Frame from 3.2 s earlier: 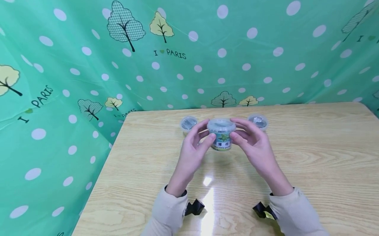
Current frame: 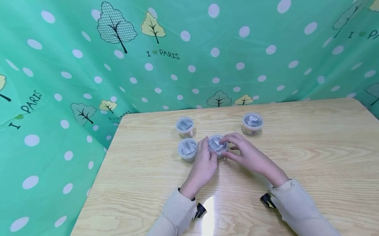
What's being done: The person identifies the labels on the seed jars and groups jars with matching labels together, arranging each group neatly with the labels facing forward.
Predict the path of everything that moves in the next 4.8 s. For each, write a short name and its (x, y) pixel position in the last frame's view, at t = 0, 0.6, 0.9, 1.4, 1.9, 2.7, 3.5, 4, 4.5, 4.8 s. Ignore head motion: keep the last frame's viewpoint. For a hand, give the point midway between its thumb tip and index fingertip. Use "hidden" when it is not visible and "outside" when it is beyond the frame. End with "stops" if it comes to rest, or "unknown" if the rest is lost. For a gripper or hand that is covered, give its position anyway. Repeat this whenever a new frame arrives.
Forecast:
left hand: (209, 144) (219, 141) (226, 138) (236, 130) (244, 125) (251, 116) (249, 117) (250, 119) (252, 114) (251, 115)
right hand: (220, 150) (228, 147) (234, 145) (247, 136) (256, 129) (261, 121) (259, 122) (257, 122) stops

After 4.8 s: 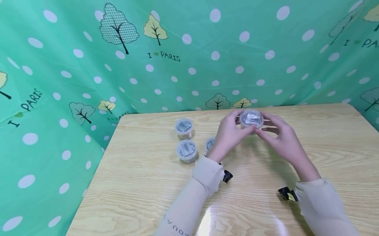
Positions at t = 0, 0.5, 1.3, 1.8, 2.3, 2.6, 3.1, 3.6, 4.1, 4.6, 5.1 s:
clear seed jar with orange and dark label: (251, 121) (244, 127) (230, 134) (224, 138) (223, 137) (223, 138) (221, 135) (222, 136) (220, 136) (221, 136) (218, 137)
left hand: (250, 118) (242, 122) (226, 130) (214, 132) (215, 137) stops
right hand: (256, 122) (251, 127) (236, 133) (230, 135) (229, 134) (229, 133) (228, 133) (229, 133) (230, 130) (230, 130) (227, 132)

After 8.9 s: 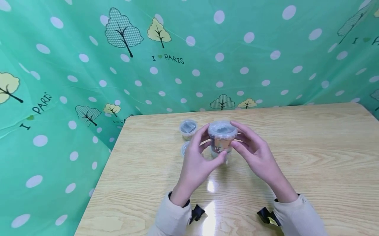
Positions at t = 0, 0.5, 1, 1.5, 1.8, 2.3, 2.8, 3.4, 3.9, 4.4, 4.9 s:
clear seed jar with orange and dark label: (223, 136) (224, 137) (223, 137) (223, 138) (223, 137) (223, 139) (221, 141) (220, 142) (219, 137) (217, 132) (213, 125)
left hand: (218, 139) (218, 140) (217, 139) (216, 139) (216, 139) (216, 140) (214, 142) (212, 138) (211, 134) (209, 128) (205, 122)
right hand: (230, 133) (233, 134) (232, 133) (232, 133) (232, 133) (235, 130) (232, 135) (230, 137) (228, 132) (224, 127) (218, 121)

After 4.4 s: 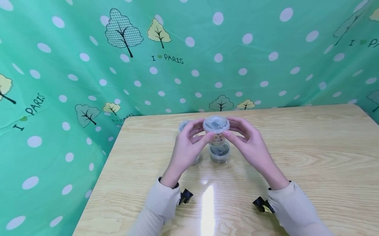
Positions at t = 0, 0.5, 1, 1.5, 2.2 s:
clear seed jar with orange and dark label: (216, 130) (212, 124) (211, 123) (212, 126) (212, 128)
left hand: (208, 127) (204, 121) (205, 120) (205, 122) (205, 126)
right hand: (223, 126) (217, 120) (215, 120) (216, 122) (216, 126)

